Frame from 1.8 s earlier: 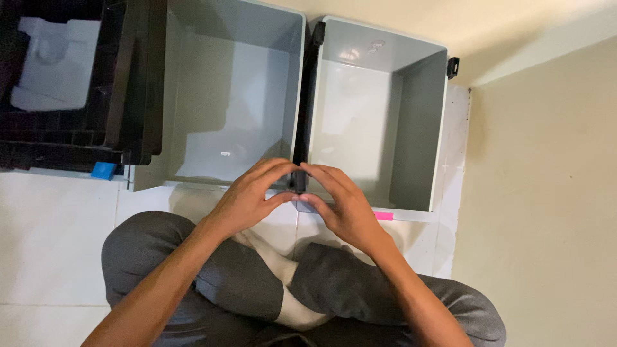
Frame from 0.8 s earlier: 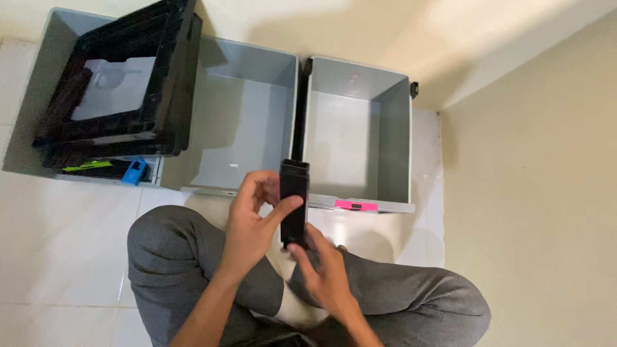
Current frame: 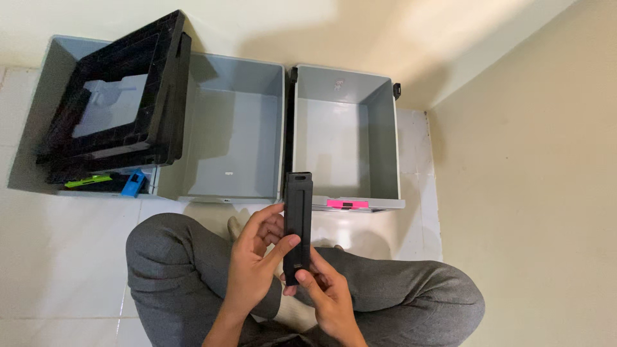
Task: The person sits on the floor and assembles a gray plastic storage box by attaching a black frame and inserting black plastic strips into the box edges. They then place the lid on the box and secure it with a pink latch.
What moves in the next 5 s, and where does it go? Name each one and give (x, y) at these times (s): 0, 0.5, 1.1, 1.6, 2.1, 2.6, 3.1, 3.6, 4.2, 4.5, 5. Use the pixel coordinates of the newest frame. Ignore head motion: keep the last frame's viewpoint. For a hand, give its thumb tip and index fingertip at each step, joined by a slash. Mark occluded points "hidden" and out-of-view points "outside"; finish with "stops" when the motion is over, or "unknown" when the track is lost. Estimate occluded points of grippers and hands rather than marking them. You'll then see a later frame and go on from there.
black plastic strip: (298, 227) (297, 228) (294, 218) (282, 217) (281, 217) (261, 199) (122, 144) (103, 109) (80, 109) stops
left hand: (295, 239)/(285, 205) (293, 241)/(282, 207) (283, 237)/(283, 213) (271, 242)/(272, 218) (266, 240)/(266, 218) (251, 240)/(240, 203) (121, 182)/(89, 157) (83, 134)/(64, 120) (81, 137)/(68, 127) (105, 169)/(94, 156) (199, 205)/(191, 188)
right hand: (300, 272)/(299, 243) (301, 274)/(297, 244) (295, 273)/(304, 235) (289, 267)/(295, 235) (286, 267)/(293, 236) (267, 249)/(273, 220) (165, 197)/(158, 170) (127, 152)/(115, 125) (140, 160)/(129, 136) (161, 177)/(149, 147) (257, 208)/(254, 179)

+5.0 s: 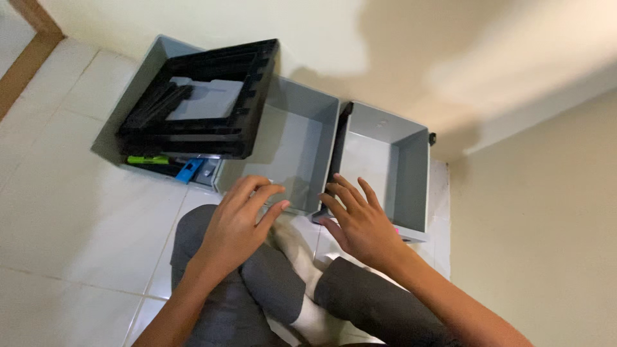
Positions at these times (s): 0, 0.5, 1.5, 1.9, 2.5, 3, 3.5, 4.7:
black plastic strip: (347, 110) (347, 110) (353, 115) (351, 118) (351, 118) (351, 118) (349, 115) (384, 191)
left hand: (285, 206)/(279, 190) (332, 182)/(327, 173) (351, 144)/(344, 126) (350, 144)/(343, 129) (351, 145)/(345, 127) (349, 147)/(343, 129) (347, 146)/(342, 124) (369, 204)/(366, 192)
right hand: (321, 222)/(323, 196) (358, 191)/(359, 172) (350, 130)/(354, 115) (350, 130)/(354, 115) (351, 129)/(354, 116) (347, 130)/(353, 116) (348, 126)/(351, 112) (400, 187)/(395, 169)

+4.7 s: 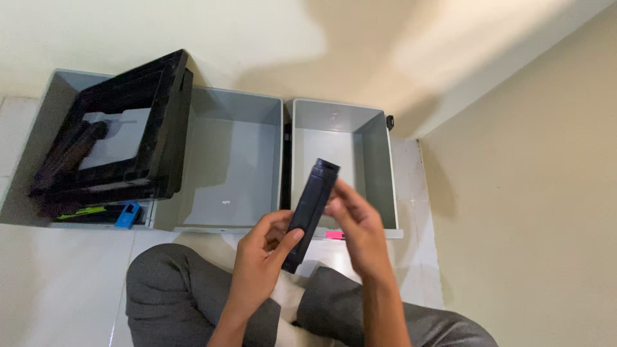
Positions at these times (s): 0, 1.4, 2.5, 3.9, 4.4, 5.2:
black plastic strip: (310, 215) (306, 234) (287, 229) (117, 160) (116, 153) (98, 137)
left hand: (300, 230)/(298, 214) (302, 258)/(296, 230) (253, 247)/(276, 224) (73, 181)/(62, 169) (73, 169)/(52, 158) (169, 224)/(158, 214)
right hand: (332, 203)/(329, 178) (313, 258)/(325, 224) (295, 258)/(299, 224) (123, 198)/(106, 166) (124, 195)/(114, 166) (215, 220)/(206, 187)

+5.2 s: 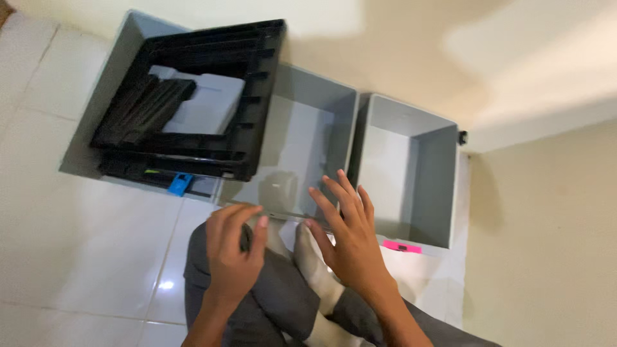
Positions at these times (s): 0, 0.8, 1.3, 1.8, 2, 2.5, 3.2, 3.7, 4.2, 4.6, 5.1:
black plastic strip: (463, 138) (463, 138) (463, 138) (463, 138) (471, 158) (463, 159) (485, 159) (515, 187) (495, 274) (468, 305) (459, 304)
left hand: (263, 219)/(256, 207) (428, 267)/(429, 247) (455, 210)/(450, 197) (476, 166)/(469, 144) (478, 171)/(473, 145) (474, 168)/(470, 147) (488, 170)/(486, 147) (511, 169)/(509, 153) (499, 271)/(487, 224) (466, 315)/(463, 274) (456, 312)/(453, 273)
right hand: (308, 224)/(311, 190) (455, 281)/(465, 255) (481, 212)/(482, 196) (470, 172)/(473, 152) (462, 173)/(466, 154) (453, 171)/(455, 153) (475, 171)/(481, 150) (512, 196)/(528, 163) (482, 310)/(483, 267) (455, 338)/(458, 295) (448, 337)/(451, 296)

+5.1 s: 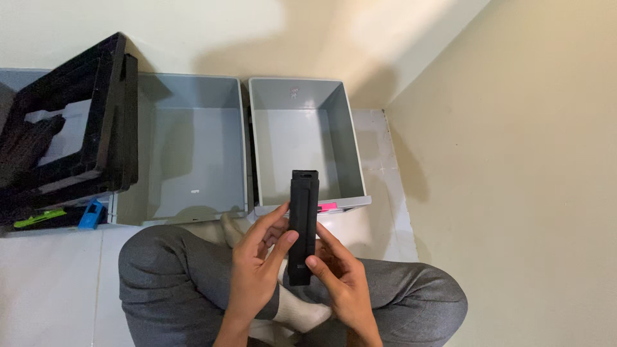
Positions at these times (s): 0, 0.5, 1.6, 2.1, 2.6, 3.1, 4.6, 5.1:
black plastic strip: (303, 227) (300, 218) (285, 224) (230, 219) (37, 199) outside (18, 139) (18, 139)
left hand: (294, 235)/(289, 203) (298, 240)/(293, 208) (271, 229)/(280, 214) (220, 256)/(227, 225) (39, 233)/(26, 213) outside (208, 223)/(202, 210) (277, 229)/(274, 211)
right hand: (310, 261)/(316, 225) (296, 261)/(309, 226) (292, 265)/(300, 233) (244, 260)/(246, 228) (120, 248)/(106, 222) (61, 207)/(40, 183) (290, 223)/(286, 202) (317, 227)/(316, 210)

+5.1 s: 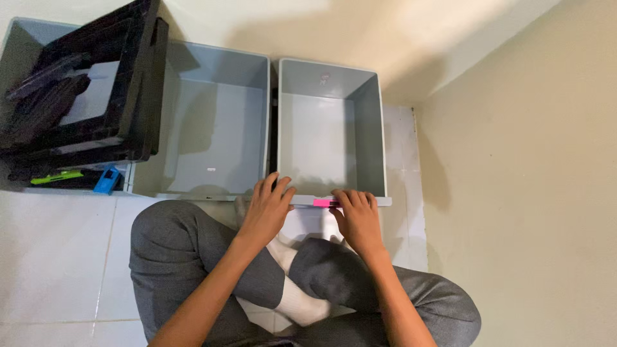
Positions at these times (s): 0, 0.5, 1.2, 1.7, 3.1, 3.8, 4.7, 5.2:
gray drawer with pink latch: (331, 133) (334, 138) (381, 149) (398, 158) (396, 145) (352, 146) (325, 147) (325, 151)
black rectangular plastic frame: (274, 135) (274, 135) (274, 135) (306, 161) (271, 128) (205, 105) (275, 115) (314, 147)
left hand: (293, 208)/(292, 189) (298, 210)/(293, 200) (350, 221)/(349, 208) (308, 228)/(302, 195) (260, 221)/(267, 196) (210, 233)/(215, 202) (248, 249)/(256, 217) (276, 266)/(284, 234)
right hand: (332, 211)/(334, 193) (344, 208)/(342, 199) (388, 222)/(378, 209) (406, 224)/(400, 215) (401, 215)/(395, 203) (358, 214)/(351, 199) (337, 220)/(331, 208) (380, 212)/(368, 214)

